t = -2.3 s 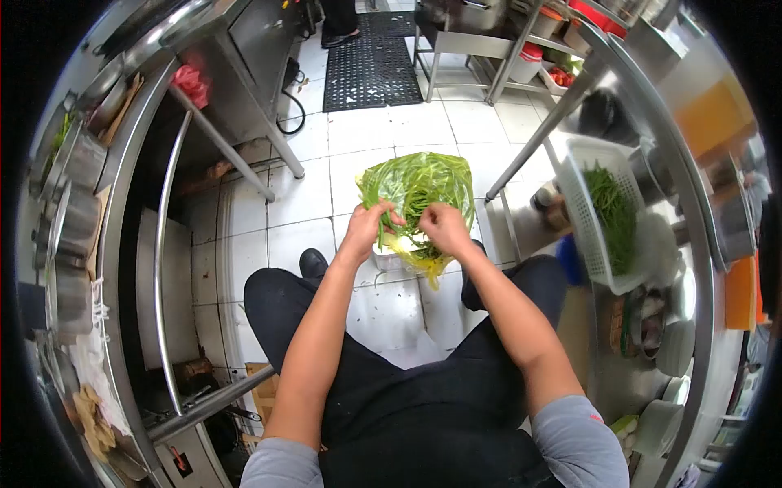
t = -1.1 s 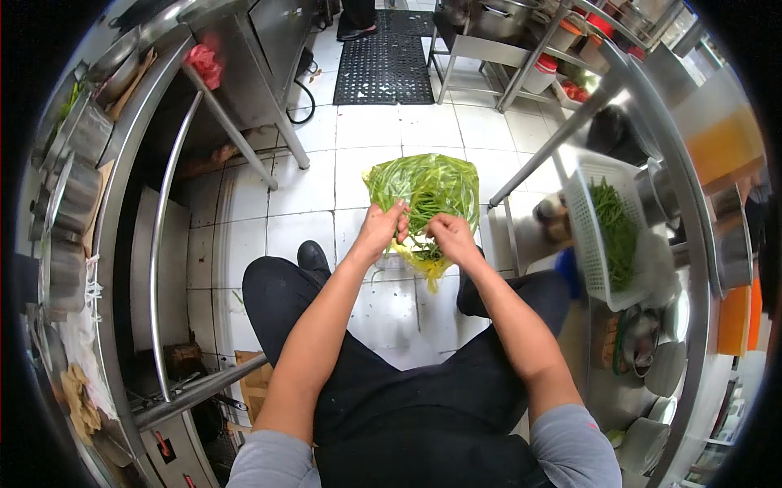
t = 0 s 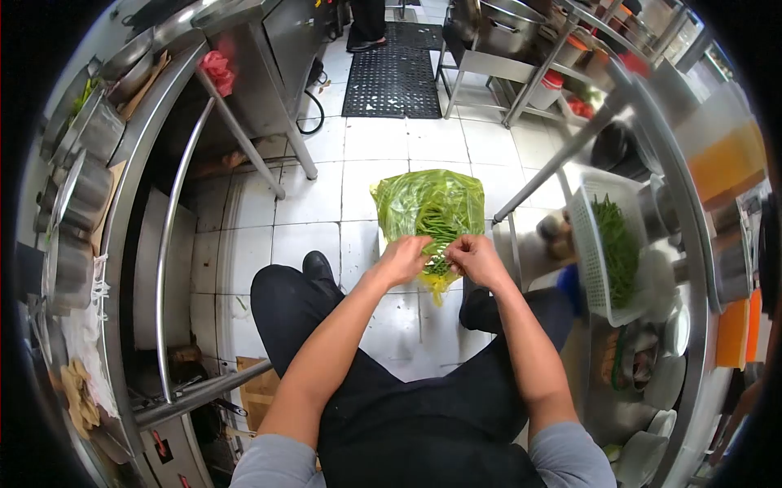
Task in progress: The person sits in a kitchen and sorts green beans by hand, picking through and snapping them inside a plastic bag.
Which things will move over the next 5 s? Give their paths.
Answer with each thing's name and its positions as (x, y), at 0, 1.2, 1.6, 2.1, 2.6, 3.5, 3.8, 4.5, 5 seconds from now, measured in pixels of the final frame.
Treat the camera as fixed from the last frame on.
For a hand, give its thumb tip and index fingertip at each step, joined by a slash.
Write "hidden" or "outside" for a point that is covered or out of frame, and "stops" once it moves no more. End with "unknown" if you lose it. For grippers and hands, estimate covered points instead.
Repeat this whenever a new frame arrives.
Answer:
bunch of green beans: (419, 249) (400, 230) (391, 221) (406, 225) (423, 250) (409, 240) (407, 241) (407, 238) (396, 230)
left hand: (427, 256)/(431, 244) (415, 218)/(415, 230) (403, 207)/(401, 221) (419, 223)/(414, 227) (427, 258)/(431, 248) (420, 250)/(417, 250) (416, 250)/(412, 251) (423, 242)/(419, 253) (413, 224)/(414, 234)
right hand: (449, 248)/(451, 256) (446, 234)/(441, 240) (453, 260)/(466, 259) (448, 250)/(449, 255) (446, 252)/(448, 261) (462, 227)/(461, 225) (448, 239)/(448, 237) (455, 226)/(458, 223) (439, 235)/(438, 239)

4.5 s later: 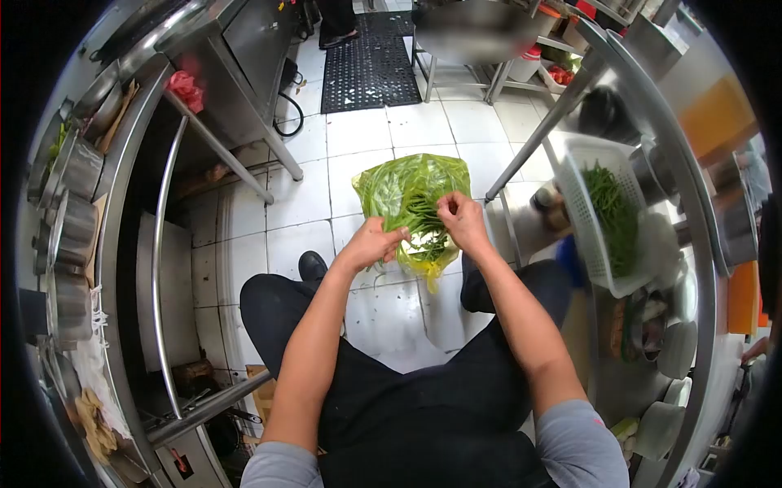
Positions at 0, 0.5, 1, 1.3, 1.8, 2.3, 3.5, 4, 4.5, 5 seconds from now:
bunch of green beans: (391, 228) (379, 221) (378, 219) (372, 214) (380, 222) (391, 225) (399, 230) (379, 222) (372, 219) (370, 220)
left hand: (408, 230)/(405, 241) (396, 213)/(398, 222) (393, 209)/(397, 216) (384, 202)/(390, 210) (390, 208)/(393, 223) (412, 220)/(412, 225) (419, 235)/(414, 237) (393, 205)/(398, 215) (384, 201)/(392, 209) (381, 199)/(390, 209)
right hand: (440, 209)/(443, 207) (425, 221)/(425, 224) (413, 234)/(414, 240) (435, 228)/(439, 224) (437, 239)/(439, 237) (423, 227)/(424, 227) (428, 229)/(426, 222) (417, 236)/(410, 238) (419, 231)/(413, 234) (419, 228)/(415, 230)

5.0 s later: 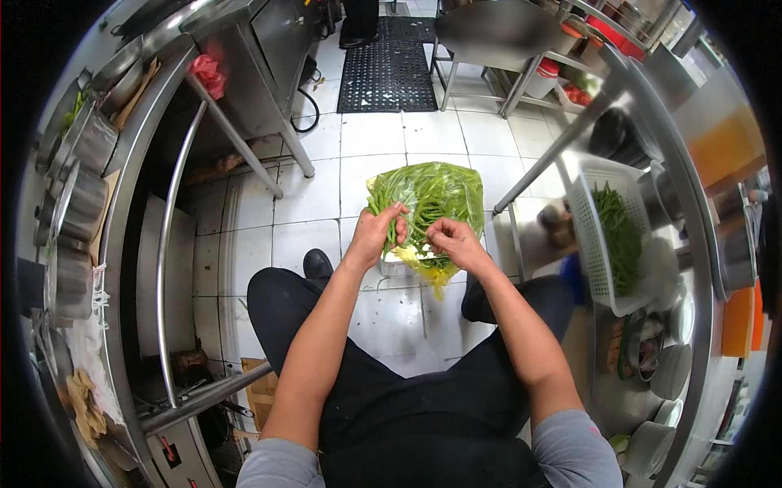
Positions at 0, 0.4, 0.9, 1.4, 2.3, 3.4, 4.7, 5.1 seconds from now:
bunch of green beans: (386, 223) (383, 215) (390, 224) (391, 224) (403, 235) (393, 232) (387, 217) (385, 214)
left hand: (399, 203)/(406, 214) (396, 200)/(403, 212) (405, 210)/(407, 221) (406, 211)/(406, 221) (410, 243)/(404, 237) (412, 239)/(402, 250) (402, 210)/(398, 208) (397, 209)/(389, 207)
right hand: (431, 235)/(427, 236) (450, 239)/(443, 230) (440, 244)/(435, 239) (439, 233)/(444, 227) (440, 230)/(439, 226) (439, 235)/(441, 234) (416, 244)/(416, 246) (438, 229)/(437, 231)

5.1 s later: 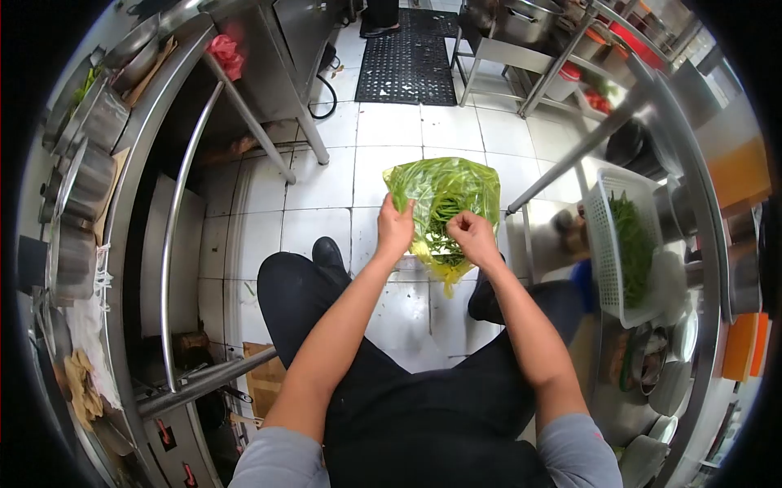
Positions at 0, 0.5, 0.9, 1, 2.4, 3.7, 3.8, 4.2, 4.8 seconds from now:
bunch of green beans: (401, 206) (406, 222) (431, 227) (434, 231) (414, 221) (430, 224) (433, 227) (419, 219) (413, 213)
left hand: (413, 202)/(405, 199) (421, 204)/(423, 208) (435, 237)/(440, 219) (436, 239)/(443, 222) (434, 206)/(438, 210) (451, 232)/(450, 224) (450, 233)/(447, 224) (433, 219)/(430, 226) (432, 208)/(426, 217)
right hand: (453, 225)/(452, 227) (458, 236)/(457, 233) (457, 234)/(462, 229) (459, 234)/(463, 231) (456, 231)/(452, 224) (474, 225)/(475, 224) (468, 229)/(469, 227) (467, 234)/(463, 226) (469, 221)/(469, 213)

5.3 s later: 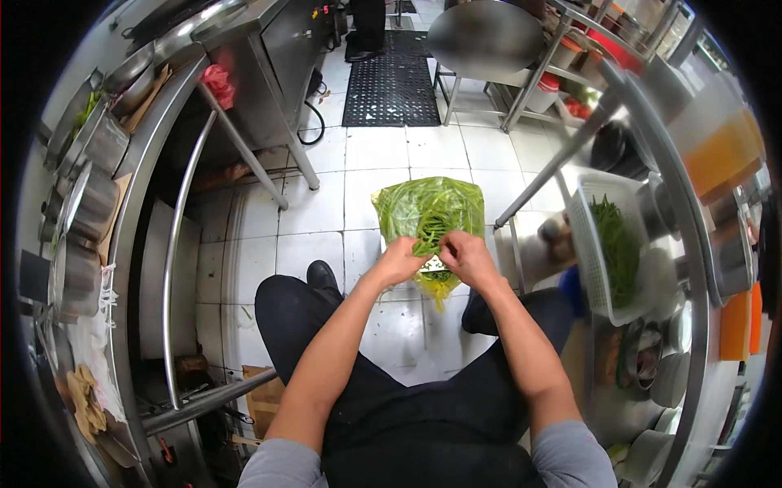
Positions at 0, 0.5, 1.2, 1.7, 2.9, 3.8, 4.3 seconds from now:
bunch of green beans: (417, 249) (388, 237) (384, 228) (411, 237) (394, 242) (394, 242) (413, 241)
left hand: (433, 251)/(429, 250) (406, 227)/(406, 234) (394, 212)/(397, 222) (429, 239)/(429, 234) (411, 227)/(409, 236) (404, 226)/(408, 234) (430, 243)/(426, 242)
right hand: (445, 248)/(447, 244) (432, 257)/(427, 249) (433, 248)/(430, 235) (444, 236)/(445, 231) (423, 253)/(419, 256) (437, 258)/(434, 253) (440, 239)/(441, 232)

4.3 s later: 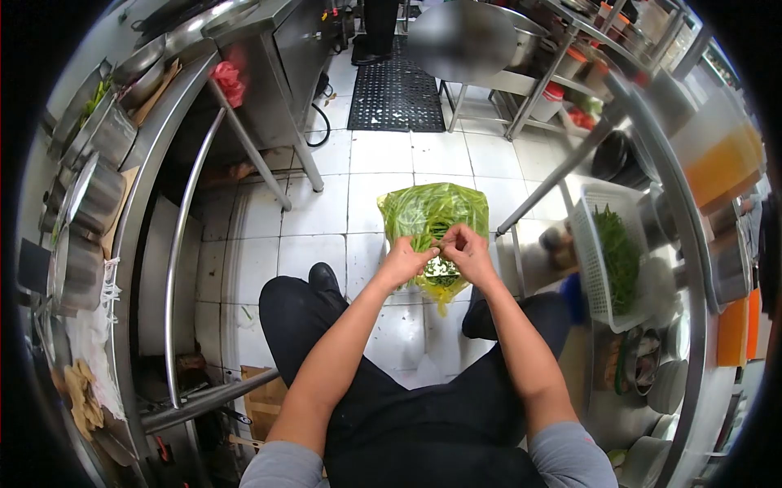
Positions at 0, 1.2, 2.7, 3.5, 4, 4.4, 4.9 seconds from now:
bunch of green beans: (419, 245) (403, 246) (425, 252) (401, 242) (404, 241) (403, 239) (416, 251)
left hand: (436, 248)/(432, 247) (422, 234)/(422, 243) (438, 260)/(431, 257) (418, 230)/(420, 237) (417, 229)/(417, 241) (422, 238)/(419, 241) (427, 258)/(420, 250)
right hand: (445, 245)/(446, 238) (430, 254)/(430, 259) (454, 245)/(458, 243) (441, 246)/(440, 252) (444, 251)/(440, 247) (441, 245)/(440, 239) (439, 255)/(443, 251)

